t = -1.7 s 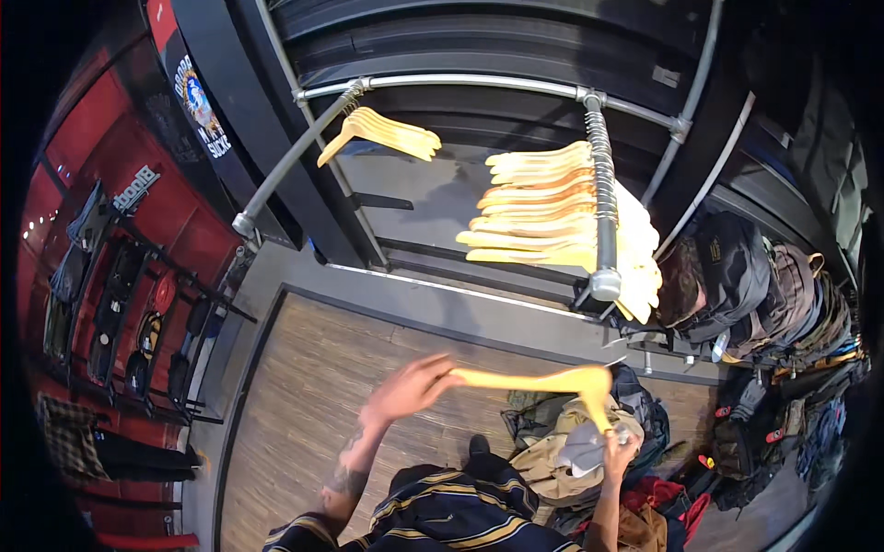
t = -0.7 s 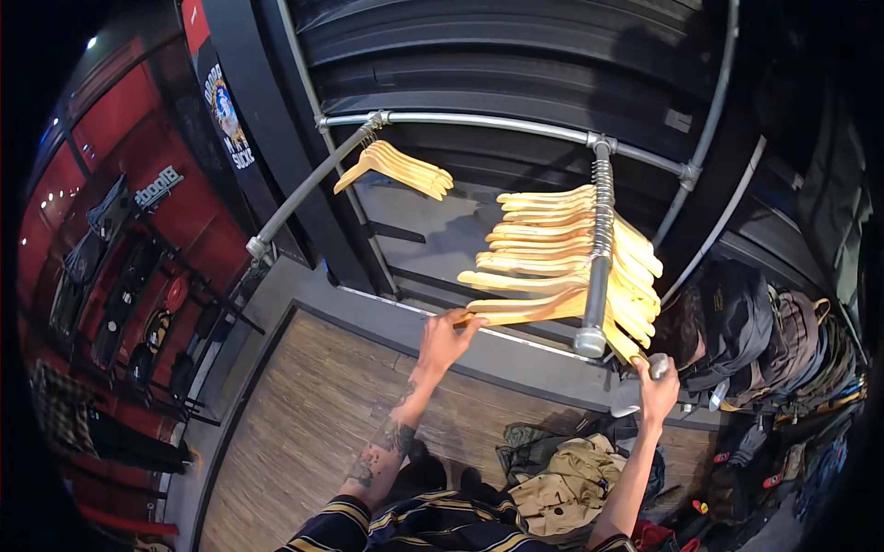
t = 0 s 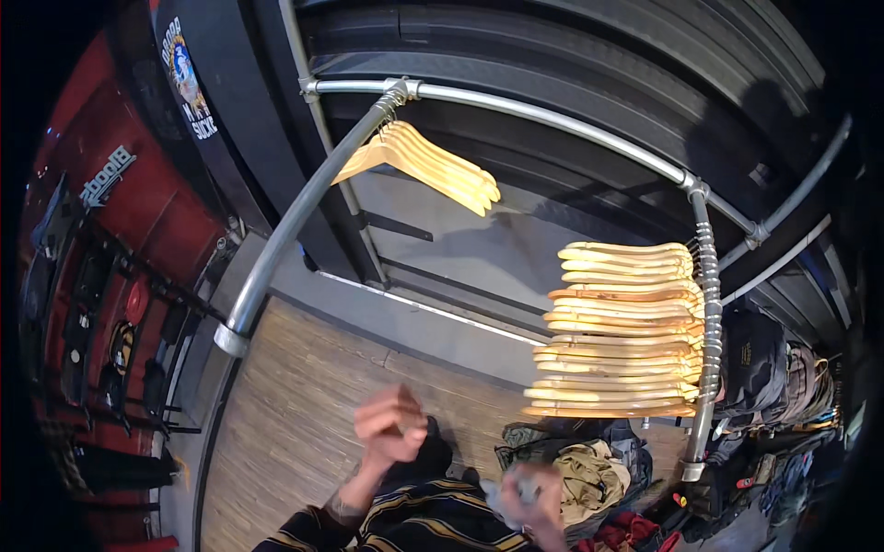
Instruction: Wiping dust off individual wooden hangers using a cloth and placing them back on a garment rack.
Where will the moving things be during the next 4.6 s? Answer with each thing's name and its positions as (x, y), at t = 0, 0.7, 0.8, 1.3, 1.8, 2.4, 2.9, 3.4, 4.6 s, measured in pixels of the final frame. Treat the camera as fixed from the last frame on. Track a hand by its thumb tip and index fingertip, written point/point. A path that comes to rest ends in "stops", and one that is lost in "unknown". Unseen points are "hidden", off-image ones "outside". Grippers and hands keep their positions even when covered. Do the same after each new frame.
grey cloth: (514, 500) (467, 260) (470, 258) (406, 253) (505, 506) (373, 415) (355, 476) (335, 464) (379, 444)
wooden hanger: (380, 153) (380, 153) (384, 161) (378, 274) (332, 467) (334, 501) (287, 508) (262, 510) (314, 503)
left hand: (429, 416)/(419, 414) (379, 351)/(383, 362) (381, 366)/(385, 376) (388, 415)/(398, 419) (312, 473)/(310, 448) (294, 505)/(330, 483) (252, 501)/(287, 488) (235, 496)/(268, 489) (273, 500)/(317, 488)
right hand: (499, 485)/(504, 483) (501, 206)/(490, 215) (513, 200)/(503, 203) (383, 223)/(413, 213) (493, 482)/(496, 450) (385, 400)/(369, 381) (341, 433)/(323, 417) (351, 431)/(344, 421) (395, 438)/(383, 414)

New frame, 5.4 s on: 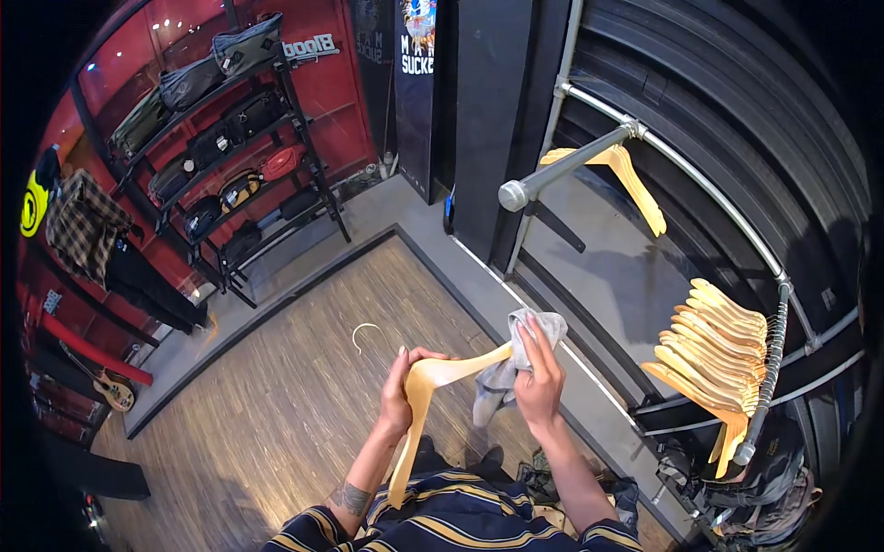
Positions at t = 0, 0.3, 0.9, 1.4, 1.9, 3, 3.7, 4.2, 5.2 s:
grey cloth: (514, 362) (542, 351) (470, 382) (457, 398) (468, 401) (490, 345) (449, 468) (453, 450) (464, 394)
wooden hanger: (424, 375) (395, 369) (439, 380) (436, 361) (418, 356) (402, 352) (401, 339) (418, 367) (429, 385)
left hand: (398, 346)/(445, 361) (375, 337)/(421, 352) (415, 351)/(454, 360) (405, 344)/(449, 343) (378, 338)/(425, 331) (379, 323)/(421, 337) (371, 320)/(413, 318) (384, 347)/(423, 345) (407, 357)/(447, 364)
right hand: (536, 367)/(524, 325) (574, 340)/(579, 304) (485, 405)/(470, 368) (469, 420)/(450, 392) (459, 425)/(434, 395) (498, 341)/(495, 317) (471, 487)/(441, 474) (468, 469)/(447, 462) (466, 412)/(456, 384)

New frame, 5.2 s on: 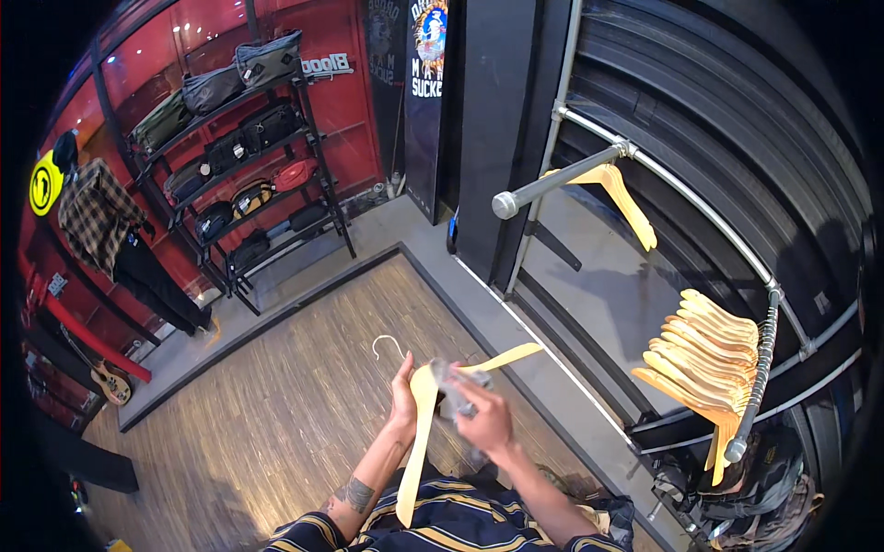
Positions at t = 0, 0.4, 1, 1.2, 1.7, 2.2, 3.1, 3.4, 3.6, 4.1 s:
grey cloth: (459, 391) (419, 475) (420, 444) (446, 425) (503, 377) (437, 457) (585, 381) (589, 374) (552, 379) (463, 396)
wooden hanger: (425, 382) (405, 370) (420, 374) (424, 380) (424, 379) (426, 377) (434, 379) (450, 374) (459, 381) (461, 385)
left hand: (406, 354)/(443, 364) (378, 351)/(417, 352) (388, 348)/(431, 355) (395, 352)/(439, 362) (393, 349)/(439, 364) (393, 356)/(432, 364) (424, 374)/(435, 366) (416, 363)/(446, 362) (420, 362)/(460, 368) (423, 360)/(465, 360)
right hand: (460, 409)/(451, 380) (425, 495)/(407, 475) (431, 465)/(411, 447) (449, 425)/(432, 401) (512, 374)/(512, 346) (446, 477)/(419, 464) (602, 367)/(644, 344) (608, 368)/(634, 344) (572, 371)/(581, 347) (452, 415)/(462, 382)

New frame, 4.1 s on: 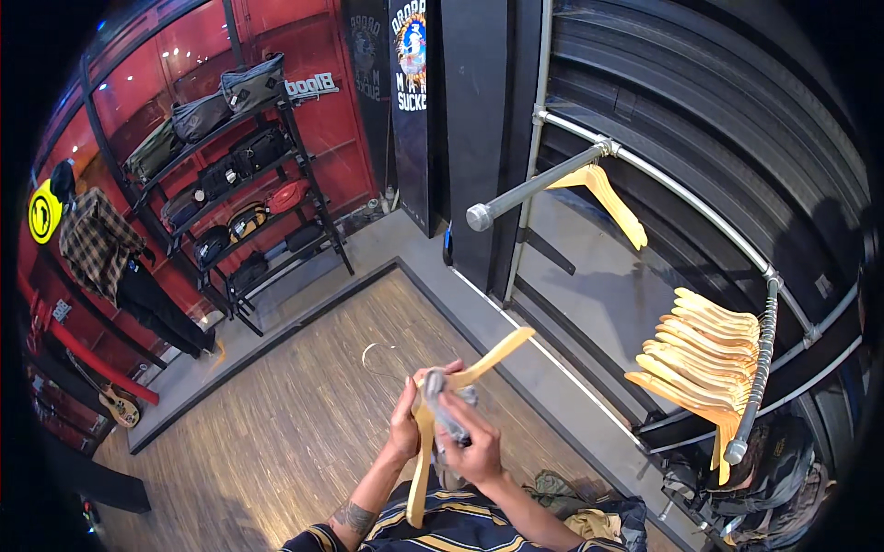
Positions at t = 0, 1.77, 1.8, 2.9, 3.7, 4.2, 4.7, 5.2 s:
grey cloth: (447, 408) (445, 450) (446, 465) (631, 530) (560, 446) (604, 294) (612, 279) (581, 302)
wooden hanger: (427, 400) (469, 384) (470, 380) (707, 449) (710, 432) stops
wooden hanger: (590, 178) (590, 178) (590, 178) (590, 178) (590, 178) (590, 178) (589, 176) (546, 252)
left hand: (406, 375)/(449, 373) (419, 364)/(449, 365) (418, 362)/(447, 364) (608, 426)/(613, 413) (574, 377)/(568, 384) (537, 330)/(535, 337) (529, 322)/(528, 331) (508, 304)/(530, 325)
right hand: (437, 427)/(445, 395) (464, 457)/(444, 434) (468, 463)/(450, 440) (663, 518)/(664, 514) (563, 422)/(558, 419) (645, 257)/(627, 269) (652, 241)/(642, 245) (571, 293)/(580, 295)

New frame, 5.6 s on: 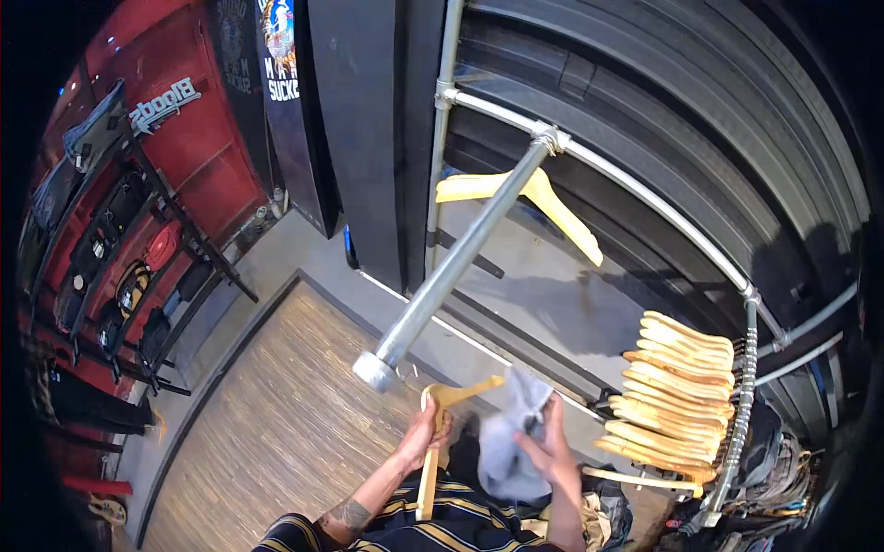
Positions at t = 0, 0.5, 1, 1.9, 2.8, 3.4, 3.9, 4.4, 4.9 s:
grey cloth: (514, 439) (510, 411) (503, 473) outside outside outside outside outside outside
wooden hanger: (438, 399) (425, 465) (409, 548) outside outside outside (268, 551) (270, 537) (254, 542)
left hand: (432, 394)/(449, 417) (399, 456)/(427, 484) outside outside outside outside outside outside/(255, 551) outside/(239, 549)
right hand: (507, 428)/(523, 396) (505, 409)/(505, 405) (519, 467)/(529, 451) outside outside outside outside outside outside

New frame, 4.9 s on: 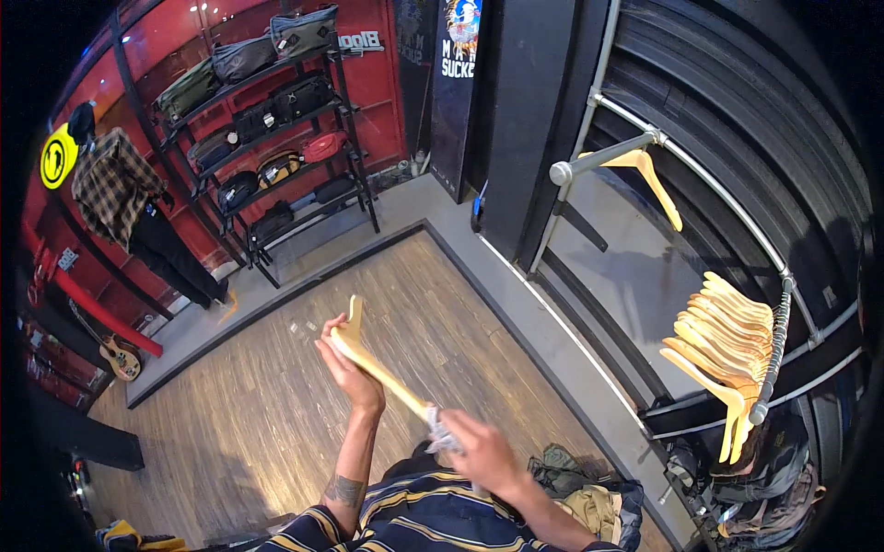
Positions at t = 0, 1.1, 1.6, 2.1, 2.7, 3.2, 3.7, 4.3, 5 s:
grey cloth: (442, 433) (505, 390) (500, 385) (448, 360) (431, 456) (434, 410) (460, 382) (587, 406) (587, 429)
wooden hanger: (347, 339) (423, 381) (429, 373) (449, 363) (412, 342) (408, 341) (459, 356) (500, 376) (469, 385)
left hand: (318, 344)/(340, 322) (402, 359)/(437, 369) (419, 355)/(451, 361) (419, 345)/(461, 335) (364, 334)/(397, 337) (359, 338)/(389, 336) (419, 350)/(456, 340) (474, 369)/(496, 355) (467, 372)/(467, 375)
right hand: (449, 446)/(443, 411) (537, 350)/(548, 320) (540, 335)/(545, 306) (436, 382)/(456, 334) (409, 409)/(429, 355) (428, 418)/(444, 371) (455, 387)/(479, 342) (512, 377)/(521, 338) (601, 390)/(607, 375)

